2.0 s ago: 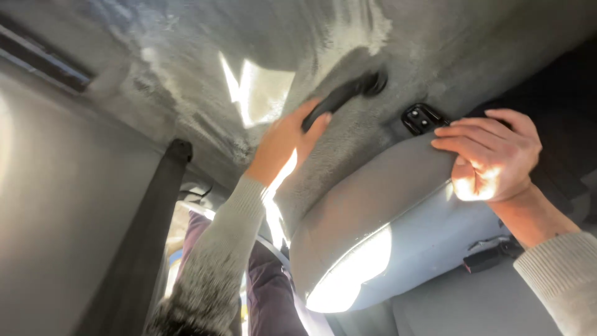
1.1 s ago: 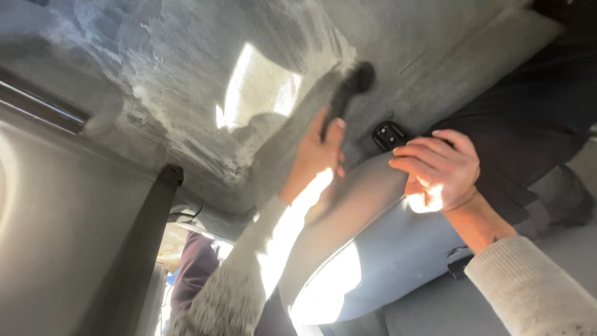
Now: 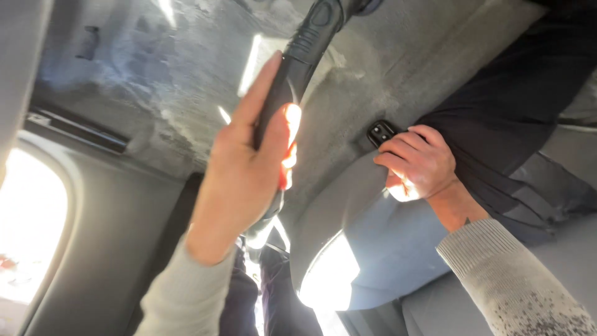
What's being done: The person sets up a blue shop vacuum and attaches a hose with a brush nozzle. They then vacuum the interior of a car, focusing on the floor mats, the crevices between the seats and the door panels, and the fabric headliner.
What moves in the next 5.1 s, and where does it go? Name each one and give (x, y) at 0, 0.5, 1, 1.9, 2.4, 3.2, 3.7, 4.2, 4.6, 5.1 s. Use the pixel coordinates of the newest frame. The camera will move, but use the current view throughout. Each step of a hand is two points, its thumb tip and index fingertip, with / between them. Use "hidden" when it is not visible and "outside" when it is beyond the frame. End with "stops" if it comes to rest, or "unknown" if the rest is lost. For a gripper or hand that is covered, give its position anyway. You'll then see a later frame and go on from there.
grey vacuum hose with black brush nozzle: (282, 98) (257, 113) (238, 125) (388, 151) (395, 141) (411, 148) (386, 111) (408, 117) (388, 104) (394, 103)
right hand: (390, 171)/(382, 161) (393, 171)/(392, 168) (397, 172)/(391, 166) (428, 75)/(440, 45) (388, 46)/outside (386, 44)/outside (385, 42)/outside (384, 38)/outside (385, 44)/outside (384, 43)/outside

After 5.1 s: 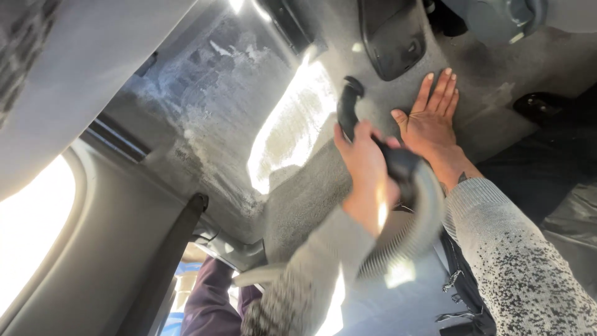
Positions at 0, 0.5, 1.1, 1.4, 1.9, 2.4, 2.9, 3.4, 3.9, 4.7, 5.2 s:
grey vacuum hose with black brush nozzle: (396, 163) (381, 150) (379, 143) (382, 156) (382, 145) (354, 150) (322, 108) (322, 100) (340, 132) (352, 163) (313, 99)
left hand: (368, 124)/(338, 123) (355, 113)/(328, 115) (348, 97)/(319, 102) (352, 104)/(321, 104) (355, 108)/(324, 107) (336, 100)/(302, 79) (305, 55)/(267, 33) (300, 40)/(261, 10) (329, 66)/(295, 31) (351, 89)/(322, 42) (313, 32)/outside
right hand: (393, 107)/(433, 72) (393, 109)/(431, 74) (392, 104)/(432, 69) (393, 107)/(433, 71) (391, 102)/(430, 66) (392, 110)/(430, 75) (360, 71)/(377, 40) (367, 65)/(376, 32) (366, 57)/(375, 22) (375, 44)/(379, 8) (370, 45)/(374, 8)

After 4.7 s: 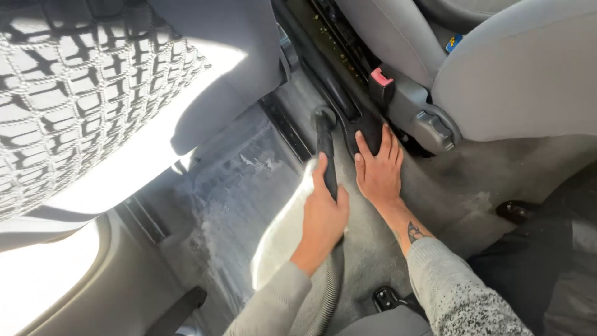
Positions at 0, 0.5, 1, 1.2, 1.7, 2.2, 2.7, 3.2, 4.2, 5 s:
grey vacuum hose with black brush nozzle: (336, 238) (304, 183) (332, 205) (335, 231) (312, 174) (328, 218) (317, 210) (305, 184) (328, 204) (303, 221)
left hand: (333, 176)/(310, 143) (305, 138)/(282, 108) (334, 165)/(307, 133) (338, 185)/(313, 152) (308, 136)/(282, 118) (311, 163)/(284, 138) (303, 162)/(280, 142) (296, 147)/(273, 125) (313, 168)/(289, 153) (303, 184)/(282, 163)

